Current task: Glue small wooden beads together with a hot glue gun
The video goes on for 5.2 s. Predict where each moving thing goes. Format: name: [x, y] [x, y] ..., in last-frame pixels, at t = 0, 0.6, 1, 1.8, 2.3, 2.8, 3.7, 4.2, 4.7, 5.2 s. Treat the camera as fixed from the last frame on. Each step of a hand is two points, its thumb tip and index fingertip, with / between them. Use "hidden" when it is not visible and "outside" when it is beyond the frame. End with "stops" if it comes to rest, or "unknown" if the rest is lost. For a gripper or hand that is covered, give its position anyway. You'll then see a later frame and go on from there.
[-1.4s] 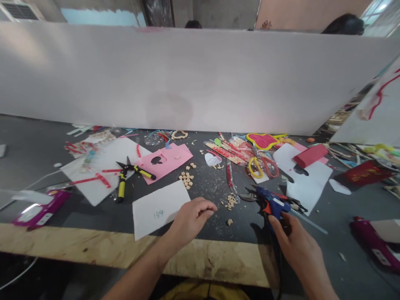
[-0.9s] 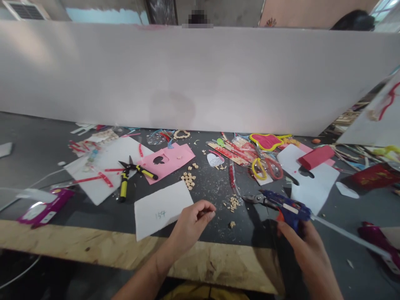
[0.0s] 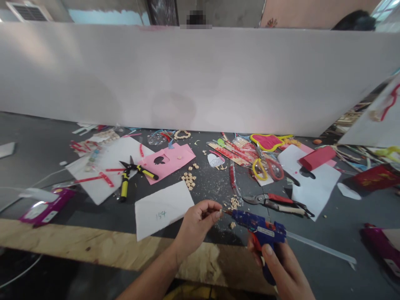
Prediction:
blue hot glue gun: [263, 228] [265, 230] [265, 230] [283, 229] [298, 205] [300, 210] stops
small wooden bead: [221, 212] [222, 212] [223, 212] [221, 213] [220, 218] [224, 223] hidden hidden hidden hidden
flower-shaped cluster of wooden beads: [233, 225] [233, 225] [233, 225] [233, 225] [233, 225] [233, 225] [231, 227] [232, 231] stops
left hand: [221, 212]/[222, 209] [222, 212]/[224, 210] [223, 212]/[224, 211] [221, 212]/[222, 212] [219, 216]/[222, 219] [222, 223]/[226, 224] [226, 225]/[232, 229] [228, 228]/[233, 233] [228, 230]/[236, 236] [229, 231]/[227, 229]
right hand: [263, 243]/[253, 244] [264, 244]/[255, 247] [264, 244]/[255, 244] [286, 233]/[273, 236] [304, 207]/[296, 218] [273, 227]/[265, 217] [235, 231]/[229, 227] [234, 234]/[229, 229] [234, 233]/[229, 230] [235, 237]/[230, 232]

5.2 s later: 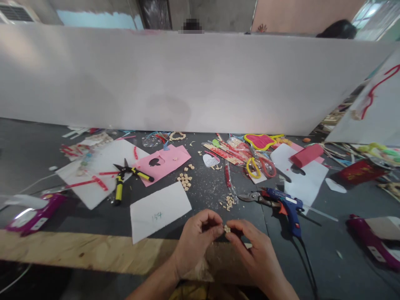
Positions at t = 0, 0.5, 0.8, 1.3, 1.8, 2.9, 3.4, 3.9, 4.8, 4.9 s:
flower-shaped cluster of wooden beads: [227, 229] [226, 231] [225, 231] [226, 227] [226, 231] [226, 232] [226, 230] [233, 222] [232, 227] [232, 228]
left hand: [224, 227]/[222, 225] [225, 232]/[221, 223] [226, 230]/[221, 221] [224, 228]/[219, 218] [227, 228]/[220, 218] [226, 229]/[221, 218] [225, 227]/[221, 217] [214, 166]/[209, 156] [236, 224]/[233, 229] [235, 225]/[232, 229]
right hand: [230, 233]/[225, 228] [229, 234]/[224, 229] [228, 233]/[223, 228] [229, 232]/[226, 227] [228, 234]/[225, 229] [228, 235]/[223, 229] [229, 234]/[223, 227] [235, 226]/[232, 220] [234, 229]/[229, 220] [234, 229]/[228, 221]

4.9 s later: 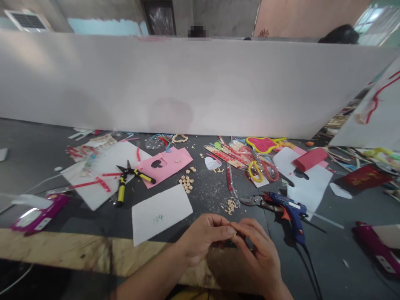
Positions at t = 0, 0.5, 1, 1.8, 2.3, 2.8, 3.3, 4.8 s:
left hand: [237, 230]/[234, 234] [234, 232]/[234, 237] [236, 239]/[235, 234] [238, 236]/[237, 234] [232, 226]/[232, 238] [234, 231]/[232, 243] [232, 238]/[228, 244] [234, 234]/[232, 240]

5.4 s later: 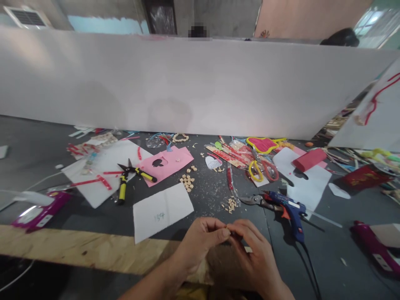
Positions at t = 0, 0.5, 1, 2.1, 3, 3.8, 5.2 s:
flower-shaped cluster of wooden beads: [229, 232] [233, 223] [231, 221] [227, 225] [225, 229] [225, 227] [230, 230]
left hand: [232, 231]/[232, 235] [222, 192]/[219, 178] [233, 221]/[233, 225] [229, 224]/[234, 225] [228, 228]/[226, 226] [226, 224]/[225, 221] [231, 227]/[228, 220]
right hand: [232, 236]/[226, 229] [235, 227]/[232, 221] [234, 225]/[230, 217] [232, 232]/[230, 213] [232, 232]/[226, 230] [249, 225]/[248, 234] [234, 235]/[229, 225]

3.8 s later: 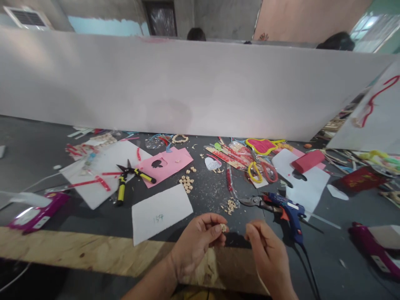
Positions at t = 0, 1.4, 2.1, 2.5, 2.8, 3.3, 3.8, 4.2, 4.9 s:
flower-shaped cluster of wooden beads: [224, 228] [230, 231] [227, 229] [227, 230] [228, 230] [231, 232] [228, 230] [228, 230] [231, 234]
left hand: [226, 225]/[225, 222] [231, 229]/[227, 221] [231, 232]/[227, 231] [230, 232]/[228, 232] [230, 231]/[230, 231] [231, 231]/[229, 232] [232, 234]/[230, 232] [232, 234]/[229, 234] [231, 229]/[232, 237]
right hand: [249, 227]/[248, 236] [234, 237]/[229, 227] [233, 237]/[227, 230] [232, 237]/[226, 231] [233, 236]/[228, 229] [235, 238]/[230, 229] [233, 237]/[227, 229] [233, 237]/[226, 230] [236, 238]/[226, 225]

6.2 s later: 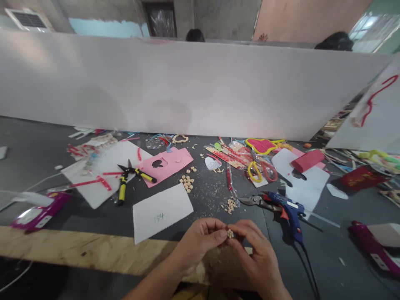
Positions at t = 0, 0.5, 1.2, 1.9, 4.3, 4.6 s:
flower-shaped cluster of wooden beads: [230, 234] [229, 230] [176, 185] hidden hidden hidden
left hand: [230, 232]/[231, 235] [235, 237]/[230, 233] [185, 188]/[184, 186] [183, 169]/[183, 174] [191, 164]/[195, 166] [193, 163]/[198, 163]
right hand: [232, 236]/[227, 229] [233, 233]/[229, 230] [239, 232]/[236, 218] [242, 234]/[238, 223] unknown

